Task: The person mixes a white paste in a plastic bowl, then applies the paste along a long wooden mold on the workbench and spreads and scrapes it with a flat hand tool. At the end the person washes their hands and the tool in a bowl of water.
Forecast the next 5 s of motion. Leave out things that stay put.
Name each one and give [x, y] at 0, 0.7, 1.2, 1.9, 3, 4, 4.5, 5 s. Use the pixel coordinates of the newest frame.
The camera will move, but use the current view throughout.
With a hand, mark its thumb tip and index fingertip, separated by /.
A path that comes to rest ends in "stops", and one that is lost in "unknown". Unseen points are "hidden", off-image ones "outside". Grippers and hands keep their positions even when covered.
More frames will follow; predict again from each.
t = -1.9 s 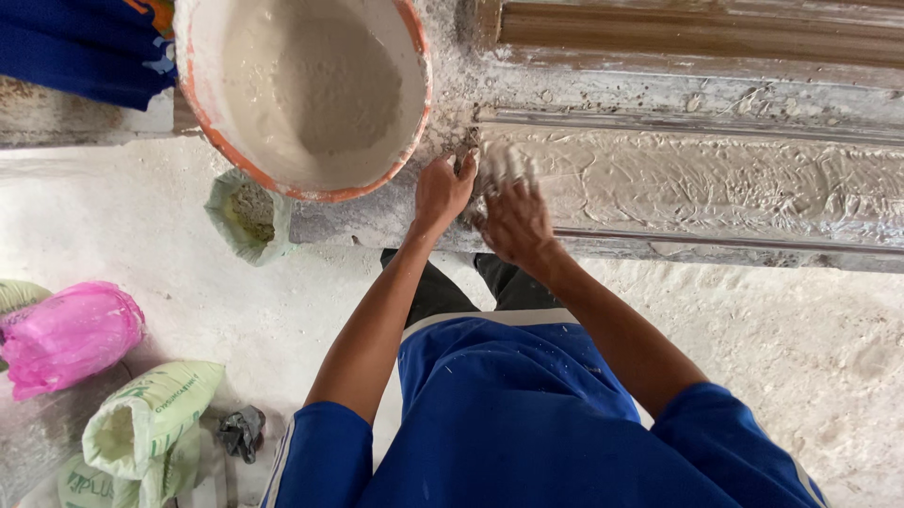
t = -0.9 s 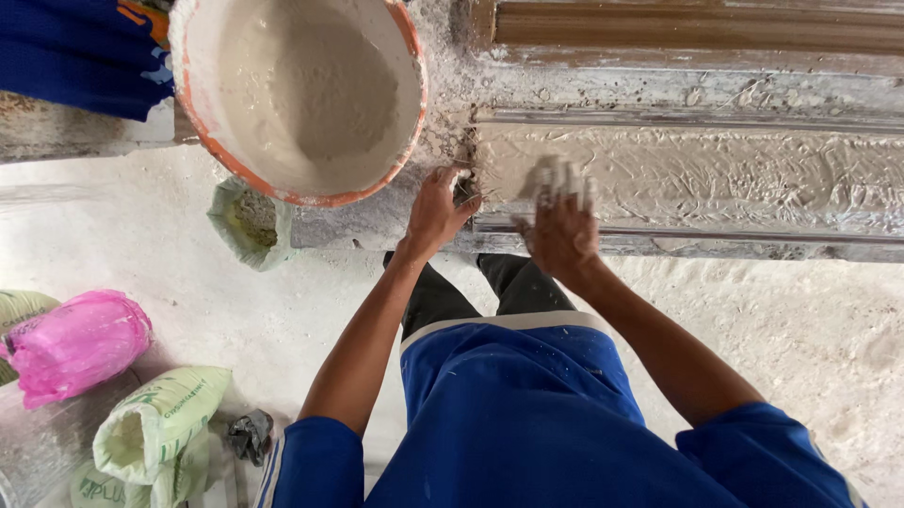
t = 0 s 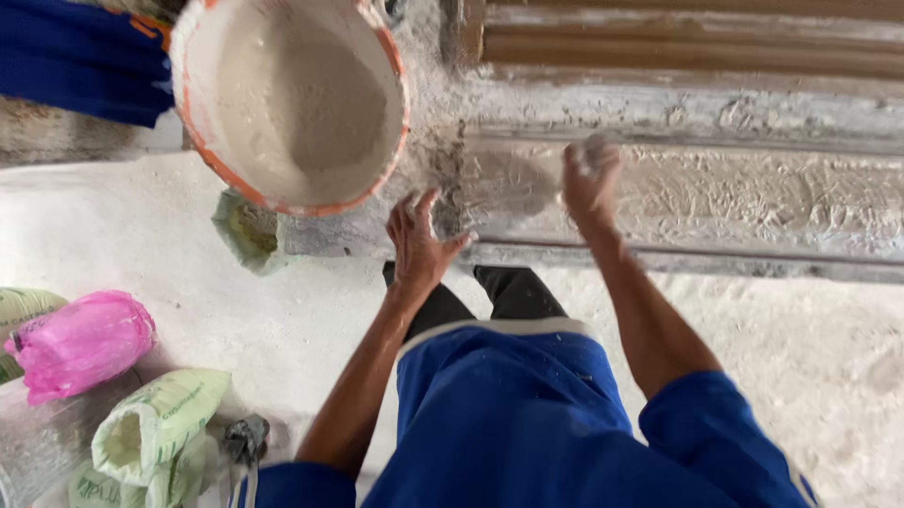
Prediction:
orange plastic bucket: [292, 99] [292, 99] [292, 99] [310, 81] [346, 117] [311, 102] [313, 109] [320, 117]
left hand: [469, 238]/[433, 187] [434, 230]/[386, 202] [374, 242]/[365, 230] [225, 94]/[207, 70] [264, 147]/[262, 134] [261, 159]/[241, 147] [238, 136]/[232, 123] [236, 130]/[238, 119]
right hand: [570, 138]/[586, 143] [519, 258]/[510, 221] [580, 227]/[579, 199] [305, 132]/[321, 132] [313, 141]/[328, 143] [291, 135]/[307, 135] [291, 124]/[307, 125] [294, 121]/[311, 123]

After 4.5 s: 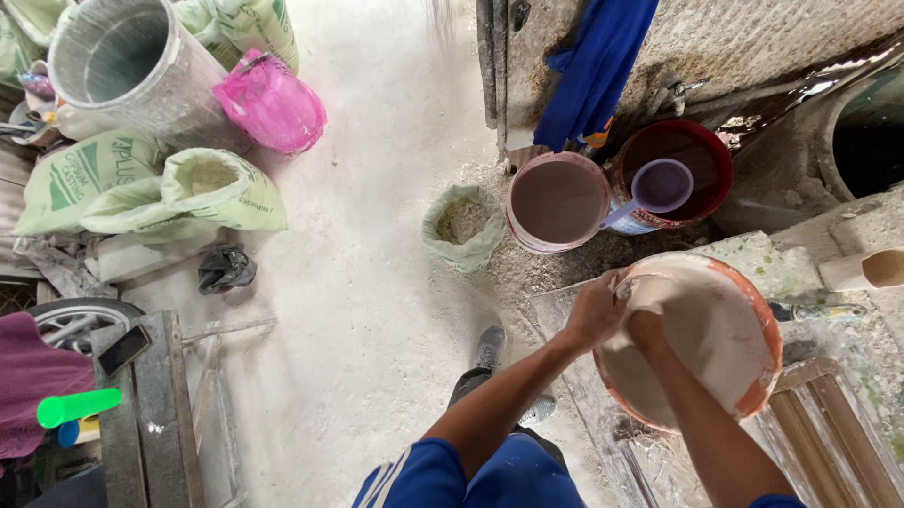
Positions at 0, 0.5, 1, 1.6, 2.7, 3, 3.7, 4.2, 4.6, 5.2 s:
orange plastic bucket: [686, 341] [678, 344] [676, 345] [670, 358] [676, 362] [673, 360] [678, 368] stops
left hand: [630, 286]/[627, 271] [631, 281]/[628, 270] [627, 277]/[625, 266] [615, 289]/[614, 276] [616, 283]/[630, 291] [626, 294]/[638, 288] [614, 278]/[640, 296] [628, 311]/[633, 293] [625, 309]/[615, 294] [637, 330]/[623, 326]
right hand: [617, 287]/[614, 293] [618, 287]/[616, 294] [623, 290]/[620, 297] [587, 318]/[584, 326] [594, 362]/[596, 373] [650, 312]/[652, 325] [607, 331]/[602, 342] [676, 359]/[671, 373] [666, 311]/[652, 317] [727, 425]/[741, 432]

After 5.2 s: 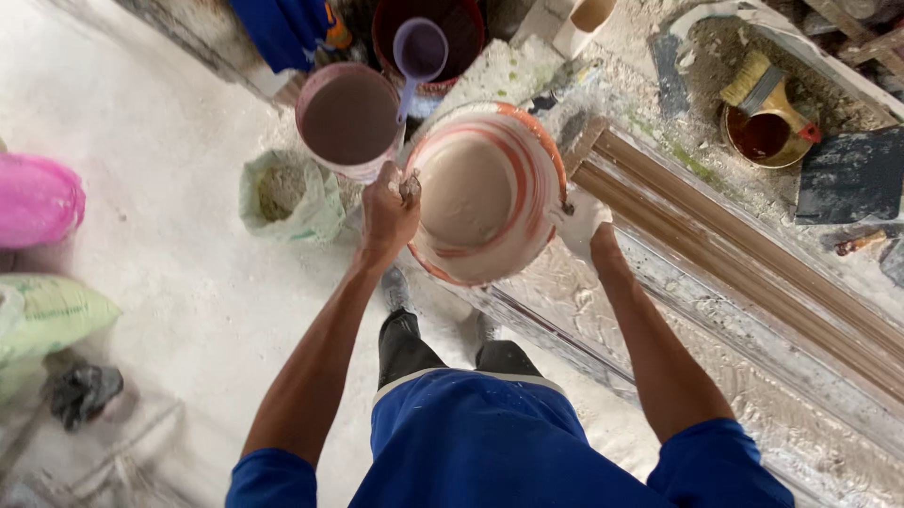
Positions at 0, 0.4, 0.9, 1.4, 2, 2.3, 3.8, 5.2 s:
orange plastic bucket: [483, 192] [488, 188] [488, 191] [537, 225] [689, 331] [796, 401] outside outside
left hand: [416, 176]/[403, 180] [446, 196]/[435, 183] [456, 206]/[445, 190] [516, 254]/[509, 231] [684, 366]/[689, 362] [801, 449]/[816, 448] outside outside
right hand: [545, 211]/[559, 209] [534, 206]/[550, 210] [523, 203]/[535, 210] [570, 225]/[581, 231] [710, 316]/[713, 319] [802, 382]/[802, 379] outside outside

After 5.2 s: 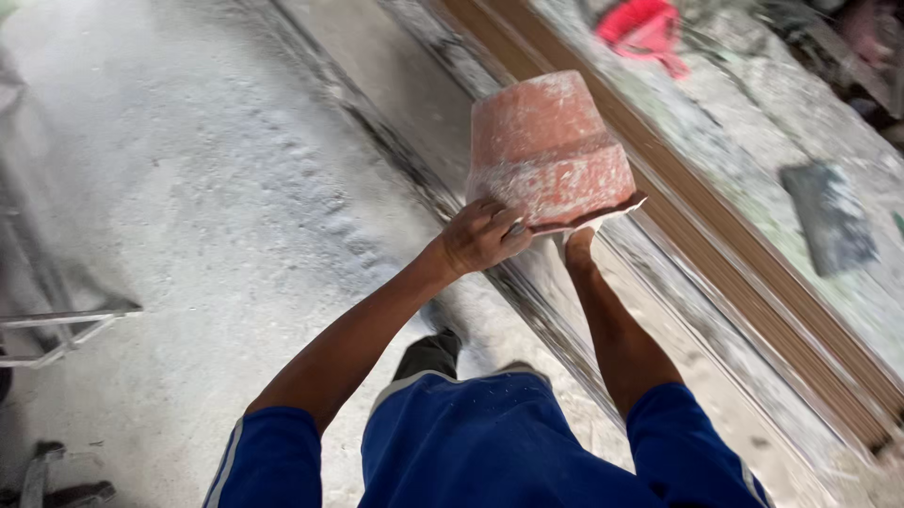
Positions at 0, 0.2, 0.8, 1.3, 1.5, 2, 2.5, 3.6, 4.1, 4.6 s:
orange plastic bucket: [551, 155] [490, 80] [392, 24] outside outside outside outside outside outside outside
left hand: [517, 235]/[516, 233] [464, 142]/[464, 134] [346, 47]/[331, 4] outside outside outside outside outside outside outside
right hand: [564, 188]/[558, 195] [515, 118]/[513, 123] outside outside outside/[341, 2] outside outside outside outside outside

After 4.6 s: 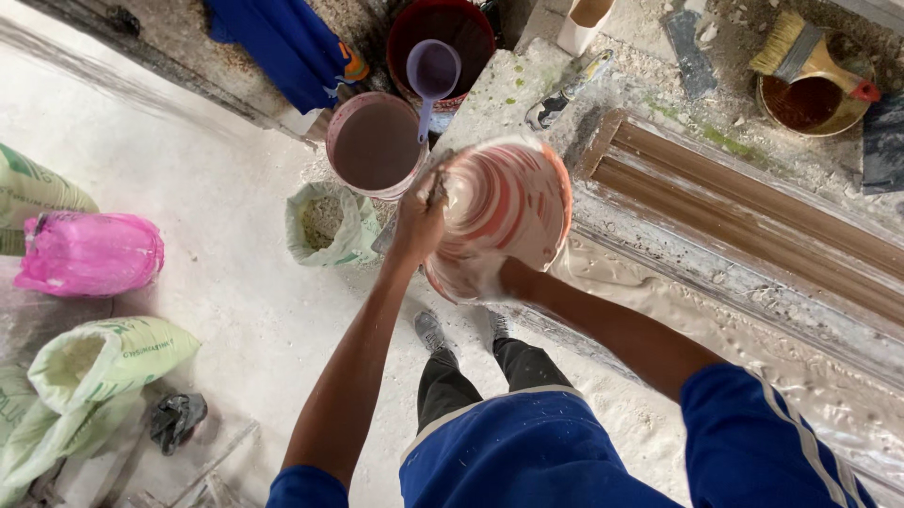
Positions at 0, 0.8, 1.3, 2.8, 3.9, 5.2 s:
orange plastic bucket: [493, 219] [505, 225] [512, 232] [485, 211] [494, 199] [493, 230]
left hand: [442, 192]/[449, 151] [482, 194]/[490, 169] [505, 203]/[513, 182] [421, 188]/[423, 170] [431, 176]/[428, 155] [429, 203]/[438, 181]
right hand: [469, 270]/[448, 255] [465, 215]/[450, 194] [495, 215]/[482, 190] [638, 269]/[646, 272] [583, 282]/[564, 273] [447, 284]/[442, 265]

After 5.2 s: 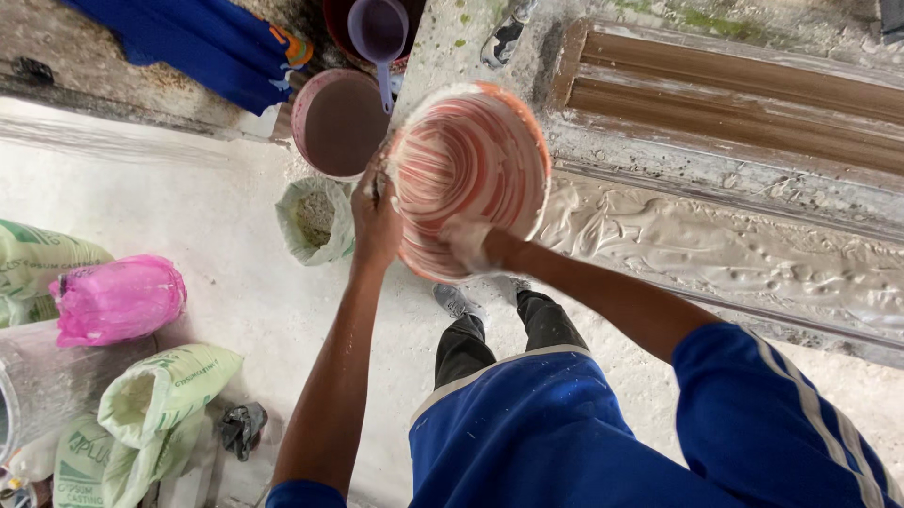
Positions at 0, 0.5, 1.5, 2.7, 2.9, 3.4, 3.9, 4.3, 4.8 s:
orange plastic bucket: [465, 182] [479, 183] [493, 183] [470, 164] [469, 163] [388, 177] [394, 197] [376, 212] [376, 212]
left hand: [390, 171]/[394, 145] [420, 171]/[425, 145] [471, 164]/[471, 136] [409, 166]/[391, 136] [406, 165]/[388, 135] [319, 207]/[305, 195] [329, 252]/[287, 249] [457, 263]/[415, 239] [705, 162]/[702, 114]
right hand: [436, 250]/[428, 231] [423, 218]/[408, 200] [475, 193]/[459, 185] [595, 162]/[589, 168] [552, 185]/[559, 198] [589, 183]/[589, 186] [607, 200]/[606, 207] [783, 111]/[772, 126] outside

